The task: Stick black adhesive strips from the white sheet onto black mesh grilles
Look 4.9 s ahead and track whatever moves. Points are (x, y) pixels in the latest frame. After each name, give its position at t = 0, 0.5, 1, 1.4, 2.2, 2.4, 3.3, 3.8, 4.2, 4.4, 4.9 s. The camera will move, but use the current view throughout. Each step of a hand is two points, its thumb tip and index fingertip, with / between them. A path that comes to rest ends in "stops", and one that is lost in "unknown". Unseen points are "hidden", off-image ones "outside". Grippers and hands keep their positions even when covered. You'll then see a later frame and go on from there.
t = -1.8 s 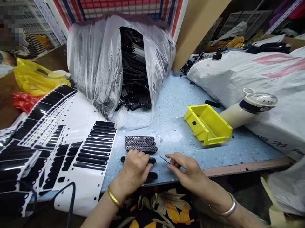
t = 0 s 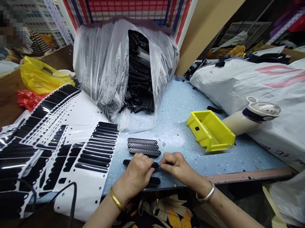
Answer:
thin metal pick tool: (160, 166) hidden hidden hidden (189, 138) (188, 138) (181, 140) stops
left hand: (151, 168)/(151, 171) (152, 169)/(153, 170) (153, 169)/(153, 170) (152, 168)/(152, 170) (152, 167)/(151, 170) (152, 168)/(151, 171) (153, 168)/(151, 170) (145, 164)/(149, 162) (129, 159)/(131, 161) stops
right hand: (162, 166)/(163, 171) (161, 166)/(163, 169) (160, 166)/(162, 169) (161, 168)/(162, 171) (191, 143)/(185, 141) (190, 143)/(187, 140) (158, 164)/(159, 169) (155, 163)/(158, 167) (155, 162)/(159, 167) (154, 160)/(158, 165) (152, 161)/(156, 167)

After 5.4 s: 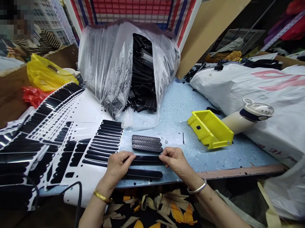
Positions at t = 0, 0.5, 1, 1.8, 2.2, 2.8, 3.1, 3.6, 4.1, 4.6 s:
left hand: (134, 155)/(135, 158) (134, 155)/(135, 157) (133, 155)/(134, 158) (134, 155)/(134, 158) (134, 155)/(134, 158) (134, 155)/(135, 157) (133, 153)/(134, 154) (152, 156)/(139, 153) (129, 149)/(124, 152) (134, 154)/(132, 162)
right hand: (160, 156)/(163, 160) (160, 156)/(164, 161) (160, 156)/(164, 161) (159, 156)/(164, 160) (158, 155)/(164, 161) (153, 155)/(160, 161) (158, 152)/(164, 163) stops

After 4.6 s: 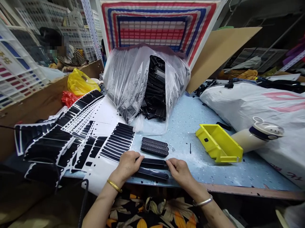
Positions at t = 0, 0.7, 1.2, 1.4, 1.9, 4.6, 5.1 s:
white sheet of black adhesive strips: (110, 158) (112, 161) (122, 172) (124, 173) (127, 180) (116, 139) (116, 139)
glossy black adhesive strip: (111, 158) (111, 158) (120, 170) (123, 171) (124, 180) (167, 180) (170, 179)
left hand: (143, 155)/(140, 163) (91, 176)/(83, 189) (111, 191)/(111, 189) (111, 186)/(111, 190) (113, 183)/(113, 185) (155, 172)/(147, 167) unknown
right hand: (164, 158)/(169, 171) (148, 174)/(147, 160) (142, 177)/(140, 178) (129, 179)/(127, 178) (130, 184)/(129, 188) (186, 194)/(178, 185) (244, 213)/(229, 198)

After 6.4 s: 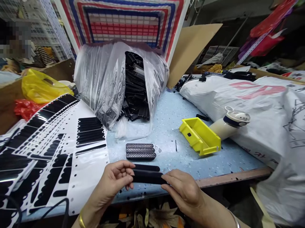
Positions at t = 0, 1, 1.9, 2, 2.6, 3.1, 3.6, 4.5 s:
glossy black adhesive strip: (148, 179) (151, 148) (140, 157) stops
left hand: (133, 176)/(133, 167) (123, 161)/(124, 156) (127, 160)/(130, 156) stops
right hand: (168, 182)/(159, 178) (159, 154)/(157, 153) (153, 156)/(149, 155) stops

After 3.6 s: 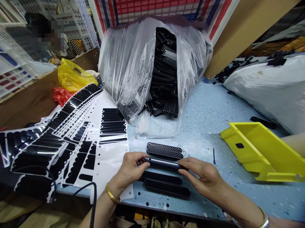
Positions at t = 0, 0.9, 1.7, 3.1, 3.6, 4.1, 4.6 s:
right hand: (183, 167)/(176, 165) (183, 167)/(177, 165) (180, 167)/(175, 166) (180, 168)/(177, 169) (177, 175)/(183, 178) (179, 176)/(183, 179) (181, 168)/(175, 169)

